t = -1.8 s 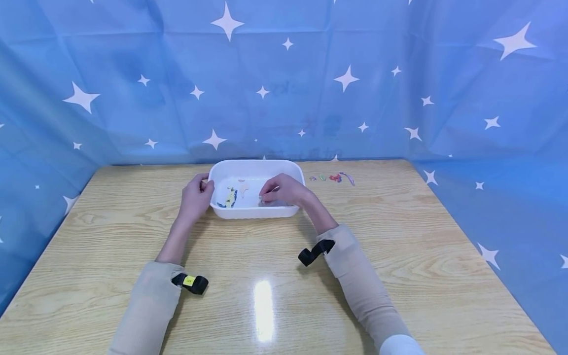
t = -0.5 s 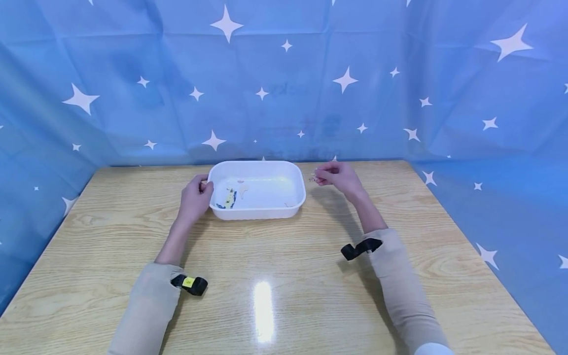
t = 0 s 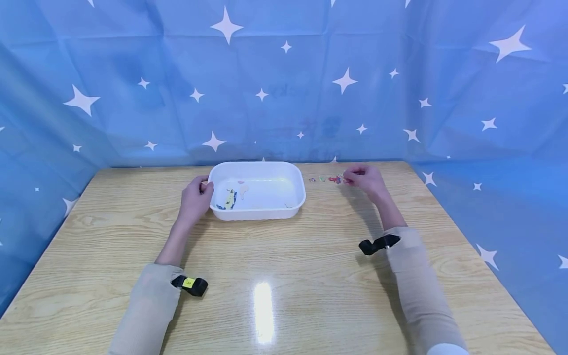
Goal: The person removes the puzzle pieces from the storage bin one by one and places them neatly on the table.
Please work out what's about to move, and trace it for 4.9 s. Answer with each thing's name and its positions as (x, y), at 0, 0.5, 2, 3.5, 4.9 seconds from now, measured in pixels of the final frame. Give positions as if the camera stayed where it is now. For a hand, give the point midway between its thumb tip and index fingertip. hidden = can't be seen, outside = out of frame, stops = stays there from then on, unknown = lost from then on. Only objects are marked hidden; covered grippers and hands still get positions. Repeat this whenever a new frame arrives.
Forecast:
tiny tan puzzle piece: (343, 179) (358, 183) hidden (356, 180) (356, 180)
right hand: (352, 173) (368, 179) (358, 170) (276, 190) (261, 209)

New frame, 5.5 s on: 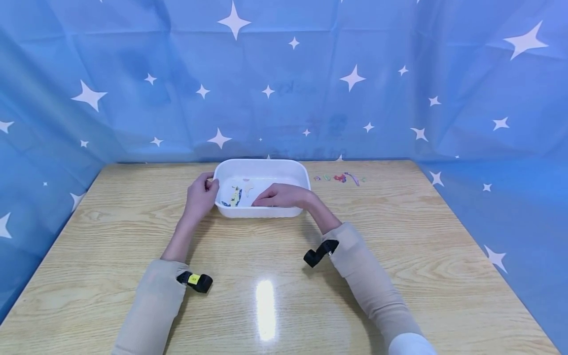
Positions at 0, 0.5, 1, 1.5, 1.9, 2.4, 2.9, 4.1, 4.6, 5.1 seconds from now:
small white puzzle piece: hidden hidden hidden hidden hidden (246, 189) (262, 181) (323, 169) (354, 174) (373, 179)
right hand: (261, 205) (257, 206) (254, 205) (255, 208) (254, 207) (258, 193) (274, 185) (335, 172) (366, 177) (385, 181)

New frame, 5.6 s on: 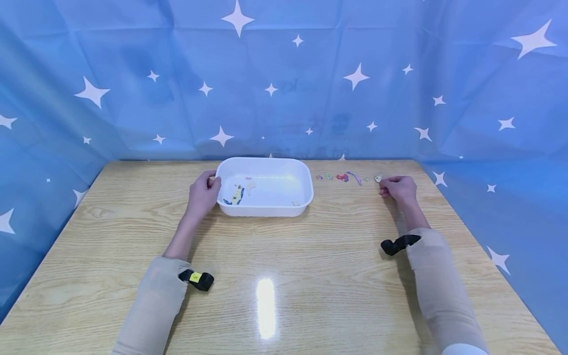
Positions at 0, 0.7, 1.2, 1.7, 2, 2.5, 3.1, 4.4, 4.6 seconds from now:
right hand: (390, 181) (385, 174) (346, 163) (302, 175) (287, 189) (276, 203) (261, 205) (242, 196) (242, 196)

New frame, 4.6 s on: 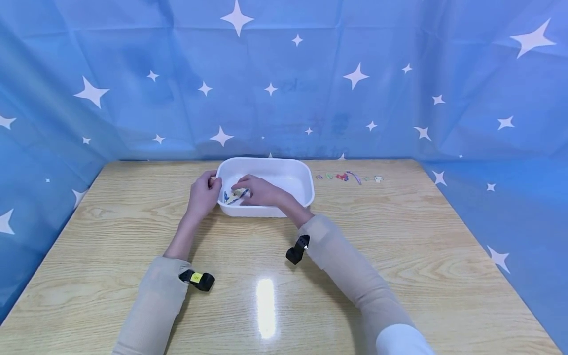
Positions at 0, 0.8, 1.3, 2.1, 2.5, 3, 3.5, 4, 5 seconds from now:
large blue and yellow puzzle piece: (236, 196) (235, 194) (252, 179) (295, 167) (319, 169) (329, 189) (325, 193) stops
right hand: (242, 196) (247, 195) (259, 178) (305, 166) (328, 170) (337, 189) (334, 194) (335, 193) (304, 179)

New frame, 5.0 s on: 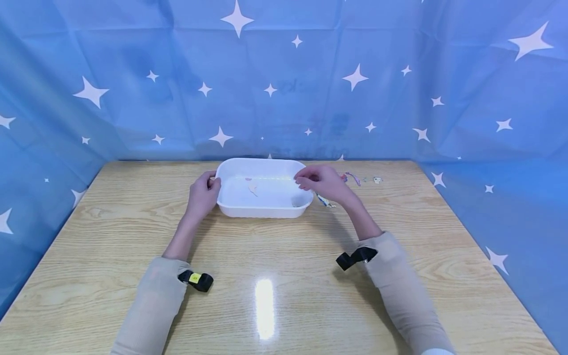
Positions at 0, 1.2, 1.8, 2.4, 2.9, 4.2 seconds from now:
right hand: (303, 179) (279, 201) (287, 200) (270, 202) (268, 204) (259, 208)

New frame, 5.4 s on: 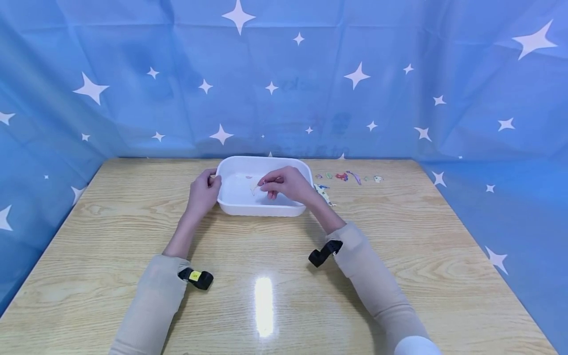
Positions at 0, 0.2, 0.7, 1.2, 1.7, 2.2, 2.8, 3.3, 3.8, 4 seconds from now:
small purple puzzle piece: (261, 183) (266, 179) (289, 174) (313, 171) (334, 179) (339, 192) stops
right hand: (267, 187) (273, 183) (297, 178) (320, 175) (342, 183) (348, 194) (351, 185) (332, 173) (294, 184) (282, 195)

